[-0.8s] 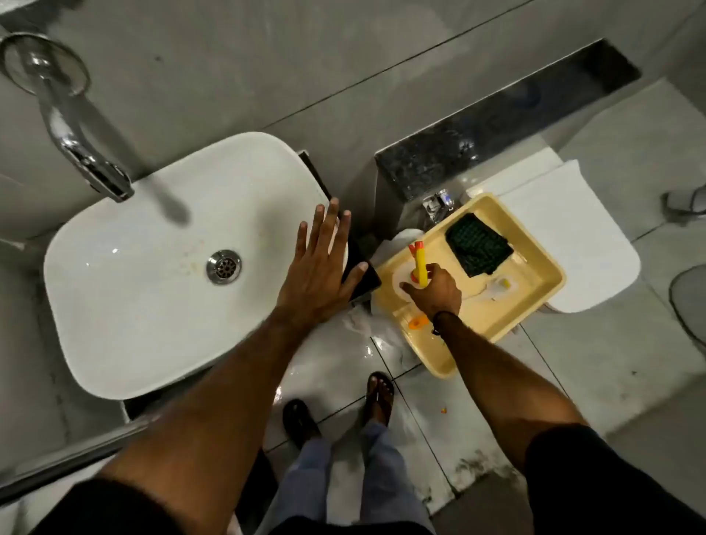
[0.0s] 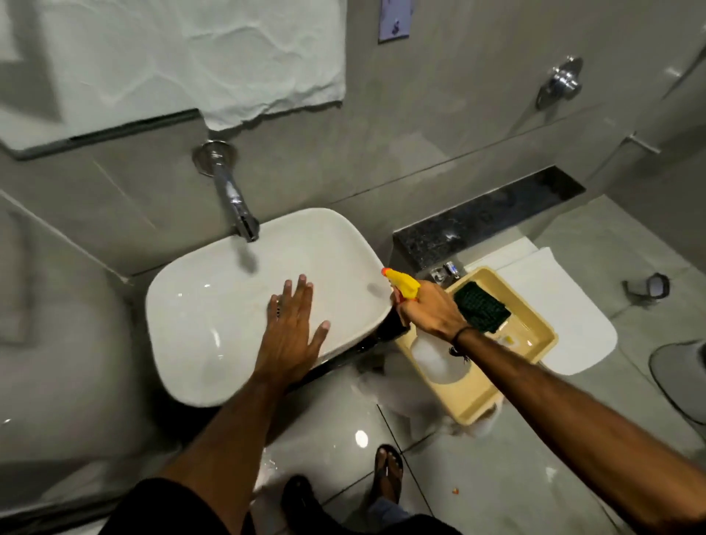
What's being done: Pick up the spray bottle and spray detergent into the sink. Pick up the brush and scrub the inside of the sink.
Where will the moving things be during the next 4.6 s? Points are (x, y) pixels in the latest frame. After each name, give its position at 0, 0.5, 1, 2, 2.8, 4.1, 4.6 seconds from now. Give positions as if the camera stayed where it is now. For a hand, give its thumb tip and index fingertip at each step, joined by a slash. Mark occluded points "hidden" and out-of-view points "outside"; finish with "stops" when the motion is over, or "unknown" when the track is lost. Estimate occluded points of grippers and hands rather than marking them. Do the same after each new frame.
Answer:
white spray bottle with yellow trigger head: (430, 340) (348, 358) (355, 373) (448, 321) (432, 319) stops
scrub brush with orange handle: (502, 342) (502, 342) (502, 342) (502, 342) (473, 353) (314, 291) (288, 316)
left hand: (324, 323)/(306, 287) (227, 349)/(197, 316) (226, 348)/(196, 315) (404, 294)/(382, 257) (406, 290)/(386, 256) (219, 344)/(191, 318) (218, 340)/(187, 316)
right hand: (405, 305)/(396, 290) (298, 324)/(303, 331) (317, 333)/(297, 326) (442, 298)/(445, 317) (458, 345)/(475, 361) (313, 295)/(316, 304) (285, 323)/(289, 316)

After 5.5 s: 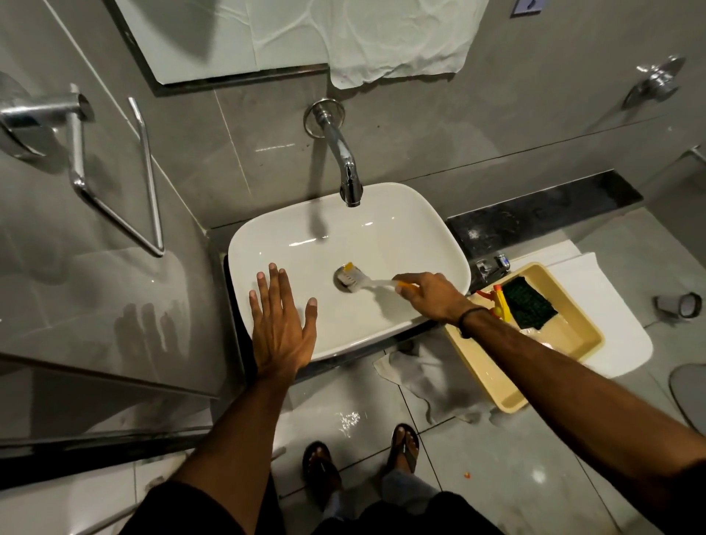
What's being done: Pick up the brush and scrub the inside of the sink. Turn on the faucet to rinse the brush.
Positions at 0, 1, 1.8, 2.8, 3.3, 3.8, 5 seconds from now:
scrub brush with orange handle: (386, 285) (384, 290) (414, 275) (417, 291) (395, 299) (403, 309) (442, 316)
left hand: (310, 300)/(279, 271) (309, 302)/(279, 273) (363, 185)/(337, 172) (357, 191)/(345, 186) (340, 182)/(334, 177) (359, 185)/(346, 179) (365, 196)/(334, 185)
right hand: (399, 288)/(396, 284) (396, 297)/(393, 291) (414, 268)/(418, 284) (425, 292)/(418, 297) (412, 299)/(398, 304) (410, 308)/(405, 315) (450, 317)/(440, 328)

